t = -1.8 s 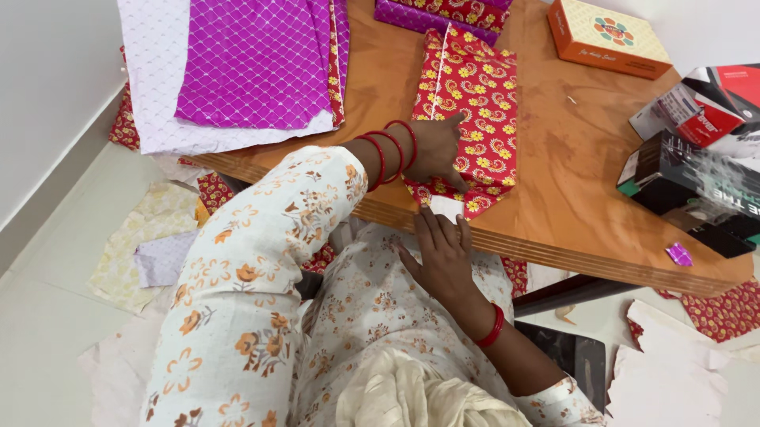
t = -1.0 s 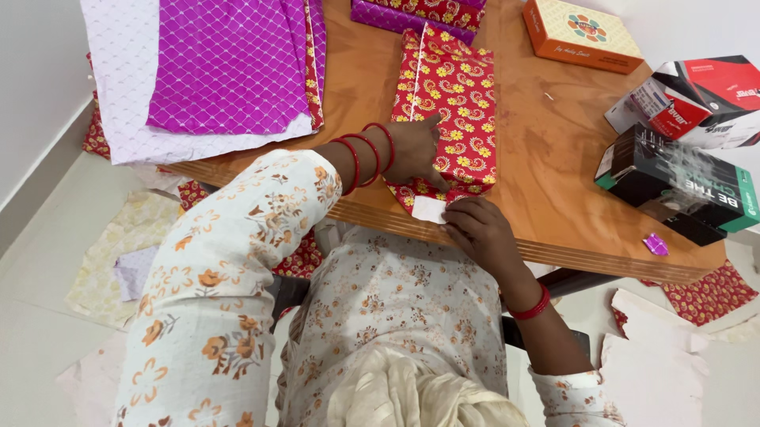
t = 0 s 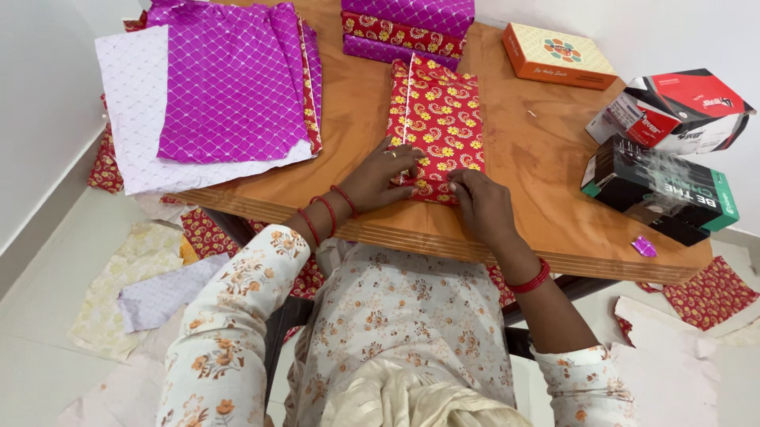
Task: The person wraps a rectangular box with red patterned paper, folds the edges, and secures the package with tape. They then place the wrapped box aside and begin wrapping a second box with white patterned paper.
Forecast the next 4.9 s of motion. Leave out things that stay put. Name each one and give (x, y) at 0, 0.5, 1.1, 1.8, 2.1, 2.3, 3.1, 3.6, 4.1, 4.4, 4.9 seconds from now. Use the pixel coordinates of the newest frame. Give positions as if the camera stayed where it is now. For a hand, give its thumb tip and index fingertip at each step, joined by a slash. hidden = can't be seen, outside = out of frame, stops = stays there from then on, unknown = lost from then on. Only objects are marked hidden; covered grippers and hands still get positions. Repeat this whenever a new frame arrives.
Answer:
box wrapped in red floral paper: (436, 130) (437, 131) (437, 133) (441, 136) (462, 115) (466, 122) (491, 114) (495, 116) (495, 116) (494, 125) (491, 119)
left hand: (415, 192)/(413, 175) (413, 180)/(416, 171) (417, 175)/(414, 151) (419, 182)/(402, 152) (419, 196)/(389, 130) (420, 202)/(378, 132) (453, 120)/(414, 73) (464, 59)/(428, 43) (462, 64)/(428, 47) (463, 66)/(427, 48) (461, 60)/(422, 44)
right hand: (453, 183)/(452, 180) (446, 190)/(452, 178) (450, 181)/(456, 164) (454, 186)/(472, 156) (448, 202)/(506, 152) (443, 206)/(511, 164) (445, 205)/(508, 170) (444, 209)/(508, 171) (443, 215)/(529, 166) (554, 120)/(643, 92) (530, 73)/(603, 53)

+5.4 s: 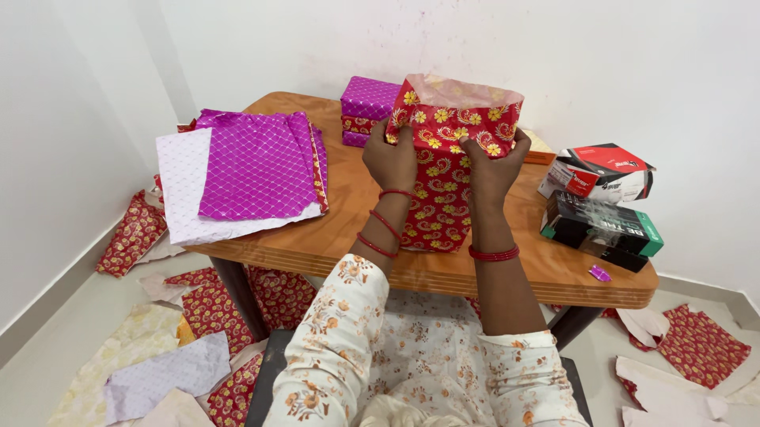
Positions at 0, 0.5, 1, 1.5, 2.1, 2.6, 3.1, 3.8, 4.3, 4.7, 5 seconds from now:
box wrapped in red floral paper: (444, 170) (447, 170) (447, 171) (452, 174) (438, 176) (438, 179) (438, 179) (432, 182) (428, 183) (437, 184) (437, 185)
left hand: (406, 121)/(395, 117) (407, 123)/(395, 106) (416, 125)/(410, 120) (440, 147)/(427, 130) (417, 134)/(397, 87) (426, 132)/(420, 137) stops
right hand: (464, 138)/(507, 126) (464, 139)/(505, 129) (465, 139)/(506, 130) (465, 138)/(505, 130) (467, 139)/(506, 132) (466, 140)/(502, 135) (490, 139)/(497, 138) (470, 144)/(478, 138) (457, 150)/(463, 144) (472, 145)/(499, 118) (473, 145)/(472, 138)

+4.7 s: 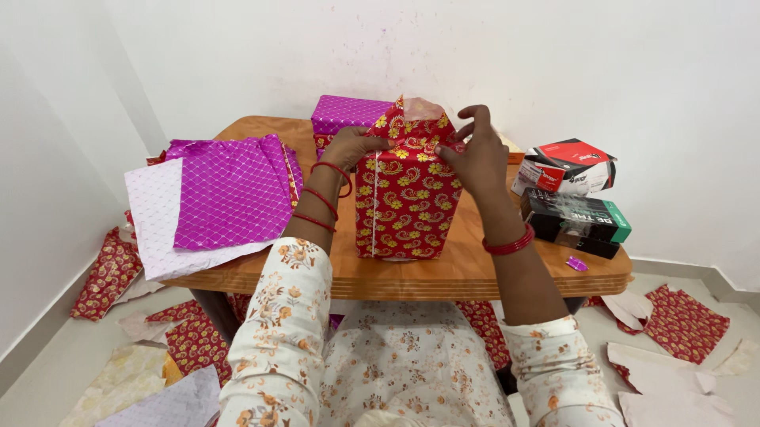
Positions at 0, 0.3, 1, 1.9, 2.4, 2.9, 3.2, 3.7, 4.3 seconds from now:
left hand: (391, 145)/(385, 145) (392, 146)/(385, 144) (392, 146)/(391, 138) (396, 162)/(398, 137) (392, 161)/(398, 142) (389, 159)/(402, 141) (389, 157)/(402, 142) (383, 165)/(398, 156) (396, 160)/(382, 158)
right hand: (438, 151)/(462, 122) (439, 150)/(438, 143) (442, 151)/(435, 139) (449, 149)/(433, 139) (436, 169)/(430, 144) (437, 167)/(420, 144) (437, 165)/(419, 146) (437, 168)/(421, 163) (428, 169)/(429, 160)

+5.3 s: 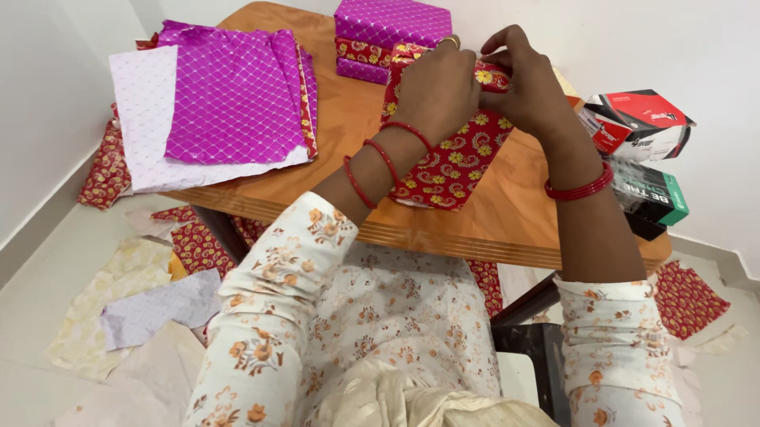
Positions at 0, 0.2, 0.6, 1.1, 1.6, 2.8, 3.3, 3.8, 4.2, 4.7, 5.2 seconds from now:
box wrapped in red floral paper: (456, 142) (461, 146) (466, 145) (463, 149) (384, 183) (387, 137) (415, 6) outside outside stops
left hand: (469, 74)/(465, 65) (470, 76)/(463, 81) (464, 78)/(456, 81) (460, 136)/(460, 112) (369, 210)/(364, 173) (324, 179)/(307, 147) (345, 48)/(339, 32) outside/(341, 4) (344, 7)/(341, 17) (346, 7)/(343, 19) (331, 11)/(327, 27)
right hand: (467, 97)/(488, 50) (473, 104)/(507, 31) (474, 198)/(501, 162) (463, 155)/(454, 160) (431, 173)/(429, 183) (461, 157)/(464, 154) (484, 45)/(484, 47) (457, 5)/(459, 13) (450, 23)/(454, 34) (448, 28)/(452, 39) (465, 32)/(455, 58)

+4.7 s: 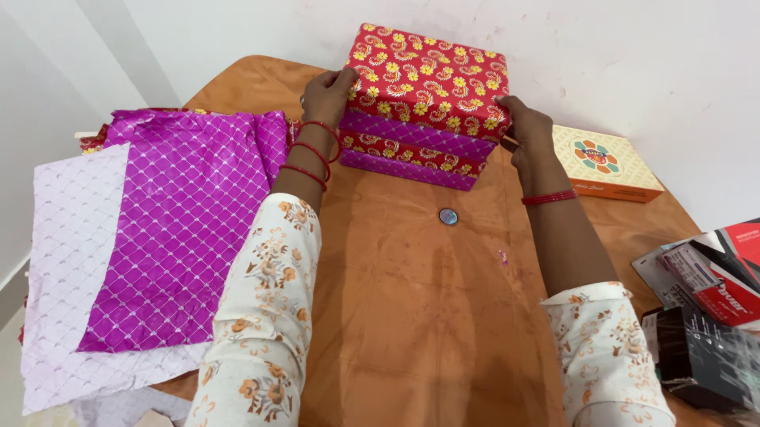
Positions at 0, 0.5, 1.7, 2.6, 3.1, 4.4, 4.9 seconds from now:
purple wrapping sheet with white back: (148, 237) (148, 237) (161, 220) (374, 390) outside (488, 414) (494, 399)
left hand: (354, 73)/(350, 81) (332, 82)/(328, 91) (249, 307)/(228, 277) outside outside (304, 406)/(286, 386) (297, 408)/(277, 386)
right hand: (499, 99)/(503, 108) (524, 108)/(504, 131) (360, 398)/(381, 346) (625, 415)/(601, 386) outside outside outside/(679, 402)

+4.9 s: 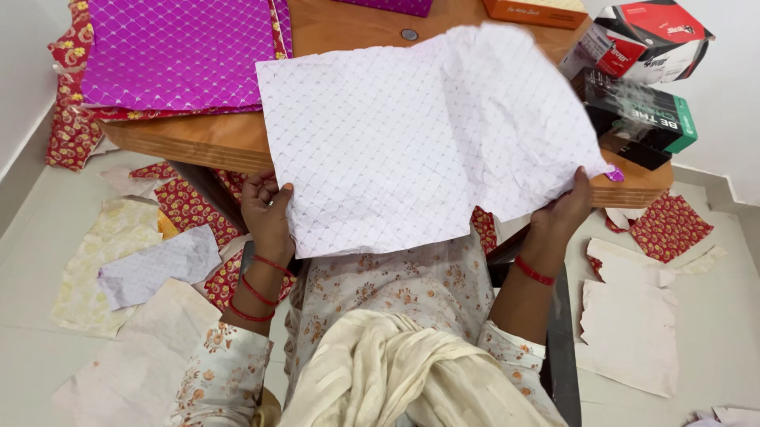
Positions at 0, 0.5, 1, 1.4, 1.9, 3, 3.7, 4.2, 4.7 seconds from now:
purple wrapping sheet with white back: (433, 142) (432, 149) (441, 151) (453, 154) (441, 167) hidden outside (271, 22) (224, 31)
purple wrapping sheet with white back: (178, 52) (178, 52) (178, 52) (168, 22) (165, 26) outside outside (99, 154) (128, 166)
left hand: (290, 187)/(272, 172) (290, 186)/(271, 168) (269, 147)/(256, 133) (246, 78)/(243, 69) (270, 73)/(257, 71) outside outside (32, 156)/(44, 154) (56, 168)/(68, 166)
right hand: (582, 170)/(573, 157) (574, 176)/(568, 166) (578, 183)/(572, 167) (602, 197)/(595, 180) (576, 194)/(563, 176) unknown

